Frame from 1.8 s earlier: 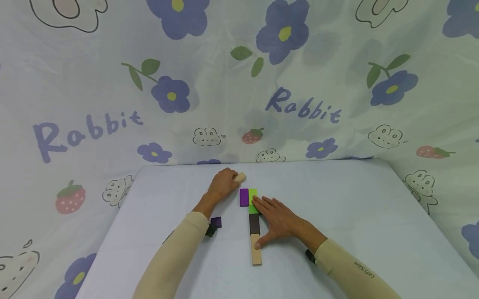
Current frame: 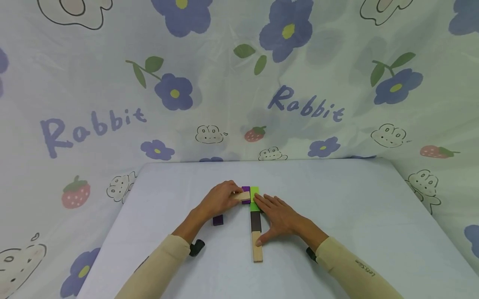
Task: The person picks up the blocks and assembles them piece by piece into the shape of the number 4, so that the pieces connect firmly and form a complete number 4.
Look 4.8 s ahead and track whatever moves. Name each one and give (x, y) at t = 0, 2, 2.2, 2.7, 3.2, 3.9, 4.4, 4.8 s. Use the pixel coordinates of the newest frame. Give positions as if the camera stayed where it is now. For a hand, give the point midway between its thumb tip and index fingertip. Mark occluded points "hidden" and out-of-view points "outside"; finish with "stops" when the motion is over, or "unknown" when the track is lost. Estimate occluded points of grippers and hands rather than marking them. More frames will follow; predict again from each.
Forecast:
long natural wood block: (239, 197) (239, 208) stops
left hand: (233, 198) (234, 210) stops

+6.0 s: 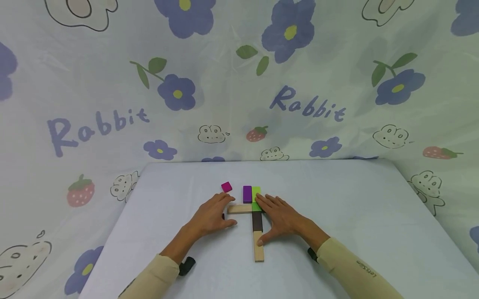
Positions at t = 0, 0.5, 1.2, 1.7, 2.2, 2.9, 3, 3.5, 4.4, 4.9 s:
left hand: (227, 213) (223, 214) (218, 214) (217, 216) (216, 221) (215, 221) (215, 221) (218, 215) (220, 212) (221, 212)

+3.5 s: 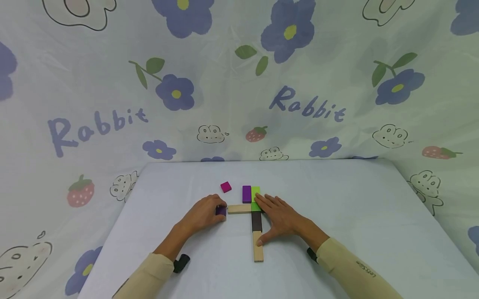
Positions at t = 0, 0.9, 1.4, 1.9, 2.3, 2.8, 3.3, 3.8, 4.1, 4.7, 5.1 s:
left hand: (217, 215) (220, 211) (220, 212) (221, 212) (221, 212) (222, 211) (224, 209) (229, 201) (231, 197) (232, 196) (233, 191)

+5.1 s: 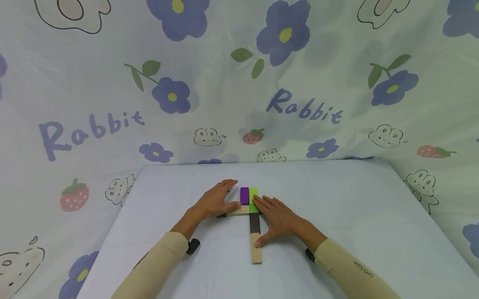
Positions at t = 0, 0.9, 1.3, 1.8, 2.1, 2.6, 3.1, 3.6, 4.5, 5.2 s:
purple rectangular block: (245, 196) (245, 196) (245, 196) (244, 195) (244, 196) (241, 194) (235, 194) (230, 194) (222, 197) (222, 198)
left hand: (231, 193) (236, 194) (237, 196) (238, 195) (238, 196) (235, 194) (229, 195) (222, 195) (215, 197) unknown

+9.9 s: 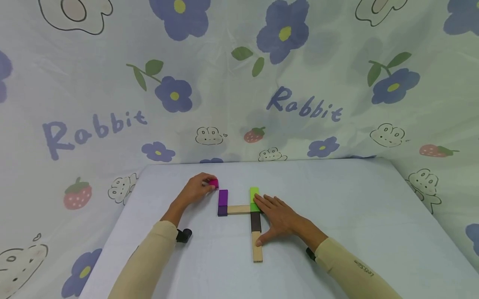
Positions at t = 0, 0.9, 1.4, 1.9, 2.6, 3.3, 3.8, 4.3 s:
magenta square block: (213, 184) (223, 183) stops
left hand: (206, 184) (215, 184) stops

